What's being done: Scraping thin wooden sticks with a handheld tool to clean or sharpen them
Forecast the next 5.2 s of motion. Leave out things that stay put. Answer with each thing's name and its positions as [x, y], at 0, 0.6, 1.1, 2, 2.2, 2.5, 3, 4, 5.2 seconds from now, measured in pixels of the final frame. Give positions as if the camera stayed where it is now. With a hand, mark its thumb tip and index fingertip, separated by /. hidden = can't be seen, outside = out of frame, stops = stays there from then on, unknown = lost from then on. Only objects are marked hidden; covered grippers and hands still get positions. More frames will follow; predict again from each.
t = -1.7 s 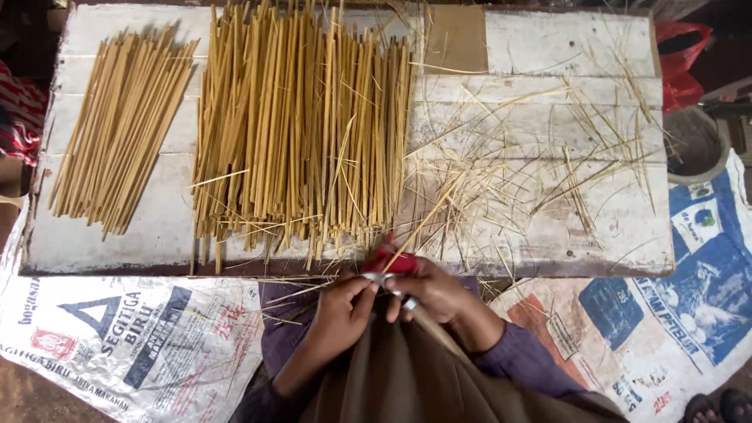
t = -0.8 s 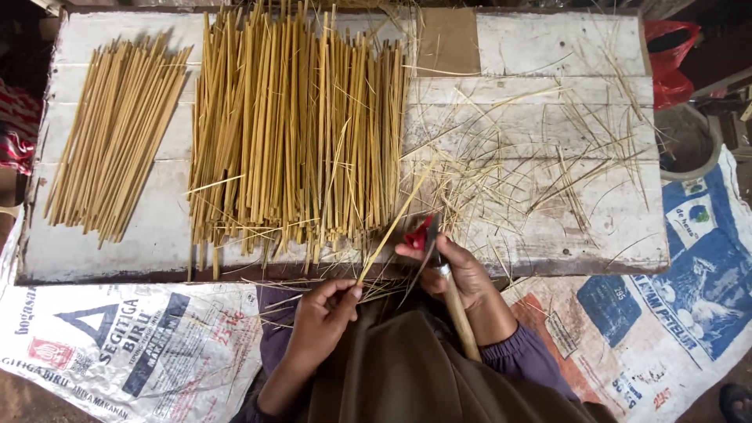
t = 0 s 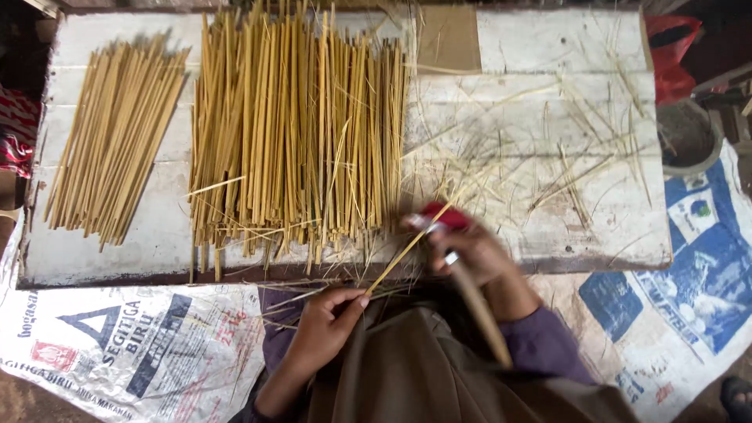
wooden-handled knife: [466, 288] [466, 286] [458, 285] [491, 261] [422, 303] [501, 253] [413, 315] [419, 310] [421, 308]
thin bamboo stick: [417, 239] [414, 241] [412, 237] [412, 237] [407, 236] [412, 243] [406, 241] stops
right hand: [435, 236]/[421, 212] [435, 231]/[419, 210] [424, 240]/[406, 222] [464, 208]/[450, 175] [390, 274]/[375, 253] [486, 193]/[469, 169] [379, 291]/[371, 281] [388, 280]/[366, 251] [388, 276]/[367, 249]

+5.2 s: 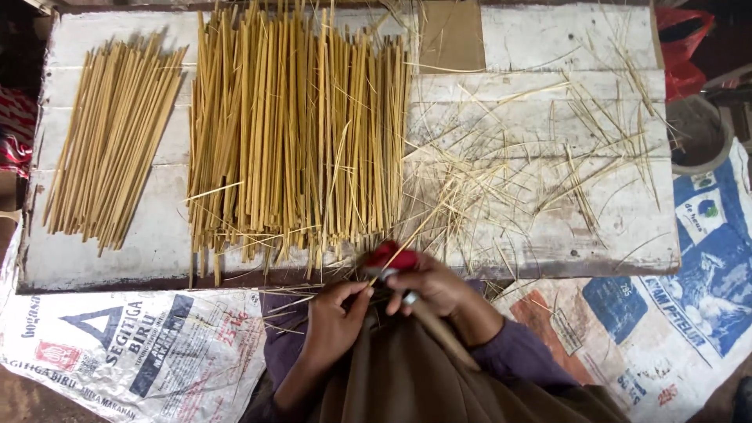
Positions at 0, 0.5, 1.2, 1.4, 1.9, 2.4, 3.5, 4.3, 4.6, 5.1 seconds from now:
wooden-handled knife: [424, 315] [428, 309] [476, 280] [429, 303] [440, 302] [452, 299] [448, 303] [462, 284] [446, 298] [426, 327]
thin bamboo stick: [408, 242] [410, 243] [409, 253] [389, 266] [390, 272] [387, 277] [350, 287] [406, 247] [402, 248] [405, 254]
left hand: [367, 292]/[369, 287] [364, 292]/[368, 287] [356, 306]/[358, 299] [371, 292]/[375, 284] [374, 296]/[376, 297] [371, 297]/[372, 298] [353, 287]/[367, 275] [366, 298]/[369, 288] [361, 299]/[367, 284] [369, 303]/[374, 296]
right hand: [390, 283]/[369, 254] [394, 278]/[371, 254] [447, 233]/[432, 216] [396, 271]/[384, 253] [408, 267]/[392, 243] [421, 256]/[407, 233] [419, 252]/[399, 246] [432, 234]/[419, 224] [413, 262]/[401, 233] [391, 294]/[372, 279]

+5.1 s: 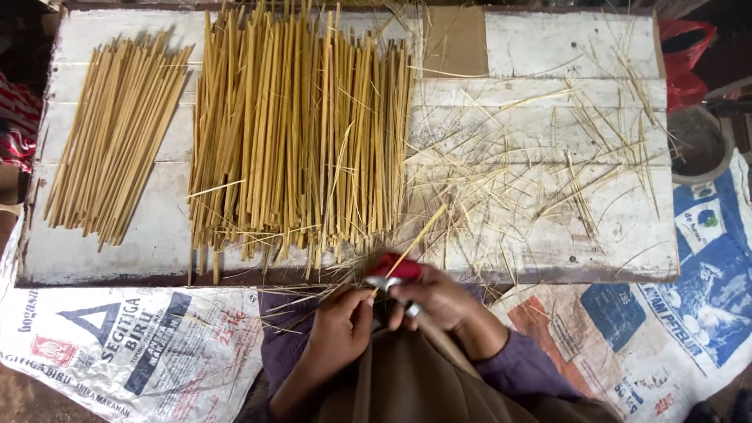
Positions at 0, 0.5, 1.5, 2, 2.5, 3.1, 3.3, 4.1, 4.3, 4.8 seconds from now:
wooden-handled knife: [425, 327] [461, 300] [483, 290] [425, 329] [453, 304] [449, 300] [420, 318] [433, 313] [453, 303] [427, 318]
thin bamboo stick: [407, 253] [406, 260] [405, 261] [407, 253] [397, 264] [386, 267] [381, 267] [386, 269] [379, 275] [348, 303]
left hand: [368, 301]/[374, 293] [366, 310]/[377, 293] [363, 313]/[374, 298] [366, 309]/[377, 294] [358, 312]/[376, 308] [347, 307]/[355, 291] [361, 296]/[369, 289] stops
right hand: [391, 292]/[372, 277] [429, 256]/[412, 222] [451, 233]/[427, 203] [394, 301]/[375, 277] [421, 262]/[405, 237] [415, 250]/[403, 238] [385, 286]/[363, 265] [399, 273]/[384, 245] [423, 249]/[408, 230] [393, 283]/[379, 255]

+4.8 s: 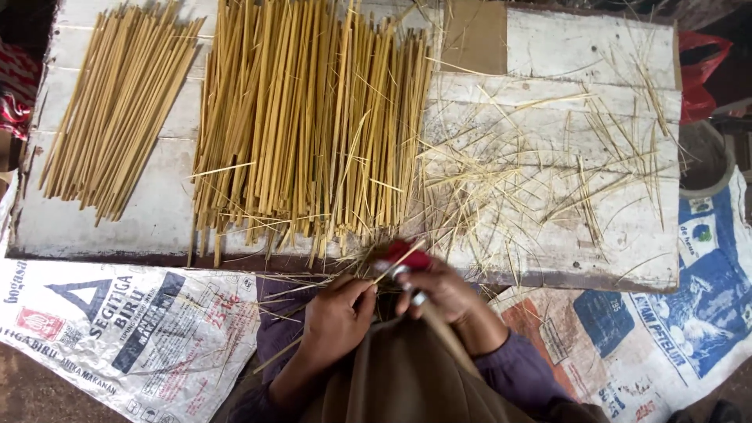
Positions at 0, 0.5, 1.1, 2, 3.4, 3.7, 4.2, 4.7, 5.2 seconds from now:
wooden-handled knife: [431, 317] [459, 304] [507, 296] [428, 324] [464, 302] [425, 314] [448, 306] [485, 292] [447, 297]
thin bamboo stick: [353, 298] [346, 296] [353, 298] [414, 250] [413, 250] [392, 255] [386, 264] [412, 253] [399, 243]
left hand: [370, 291]/[373, 287] [361, 289]/[361, 294] [364, 293]/[367, 289] [375, 296]/[383, 294] [355, 298]/[358, 292] [369, 285]/[375, 277] [364, 287]/[370, 281] [343, 310]/[349, 310] [330, 304]/[335, 301]
right hand: [400, 281]/[385, 252] [431, 251]/[420, 232] [494, 233]/[470, 212] [391, 283]/[372, 268] [432, 245]/[420, 224] [387, 272]/[378, 265] [416, 255]/[398, 232] [463, 232]/[445, 211] [413, 248]/[401, 219]

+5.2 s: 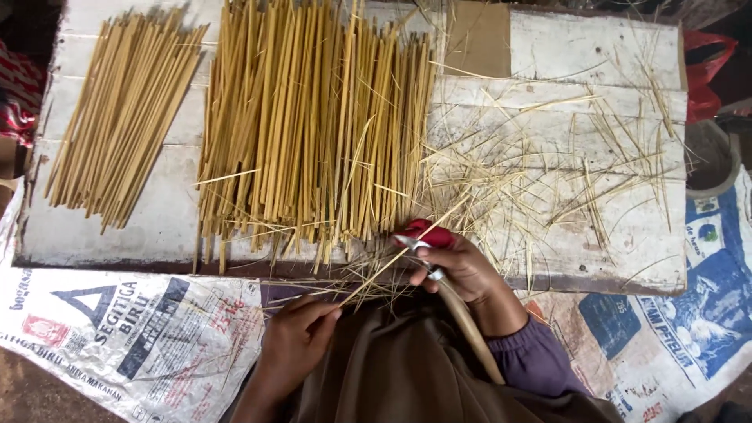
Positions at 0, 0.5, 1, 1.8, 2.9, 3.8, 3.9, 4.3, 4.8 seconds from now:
wooden-handled knife: [454, 304] [474, 232] [354, 232] [465, 289] [474, 315] [537, 275] [557, 273] [512, 288] [533, 268]
thin bamboo stick: hidden hidden hidden hidden [441, 256] [444, 250] [426, 246] [435, 252] [435, 254]
left hand: [335, 312]/[340, 308] [196, 304]/[203, 298] [111, 194]/[70, 165] [312, 185]/[303, 186] [367, 309]/[379, 311] [381, 308]/[386, 297] [371, 306]/[375, 296] [381, 306]/[386, 302] [379, 311]/[386, 301]
right hand: [419, 255]/[406, 225] [458, 162]/[441, 137] [315, 176]/[295, 165] [444, 240]/[427, 221] [450, 245]/[425, 229] [531, 197]/[513, 184] [558, 193]/[549, 169] [482, 227]/[471, 206] [517, 203]/[499, 169]

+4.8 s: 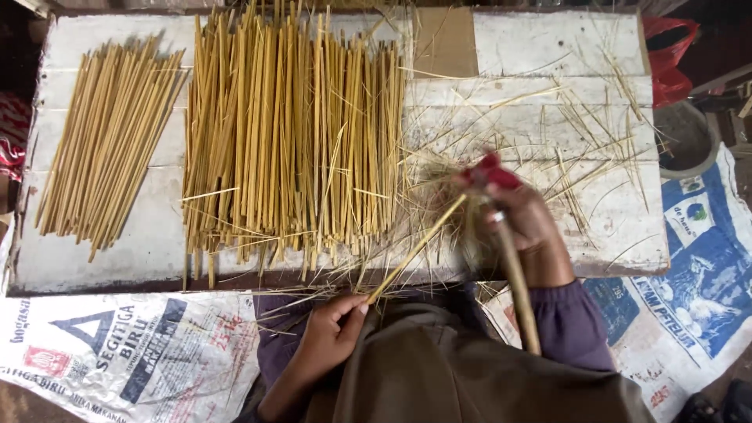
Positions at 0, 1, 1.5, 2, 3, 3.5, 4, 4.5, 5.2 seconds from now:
wooden-handled knife: [509, 254] [496, 276] [490, 268] [463, 296] [456, 299] [472, 278] [506, 266] [494, 271] [429, 316]
thin bamboo stick: [416, 249] [409, 248] [420, 249] [411, 251] [402, 255] [410, 246] [414, 249] [413, 250] [392, 254]
left hand: [365, 309]/[372, 299] [362, 305]/[377, 309] [370, 305]/[383, 303] [372, 302]/[376, 300] [367, 295]/[366, 293] [360, 294]/[360, 288] [357, 297]/[357, 292] [362, 297]/[361, 294] [362, 277]/[362, 277]
right hand: [488, 192]/[470, 162] [477, 220]/[473, 220] [469, 207]/[462, 202] [436, 254]/[410, 225] [422, 243]/[404, 226] [445, 227]/[429, 209] [487, 198]/[472, 168] [476, 216]/[469, 207] [389, 273]/[375, 263]

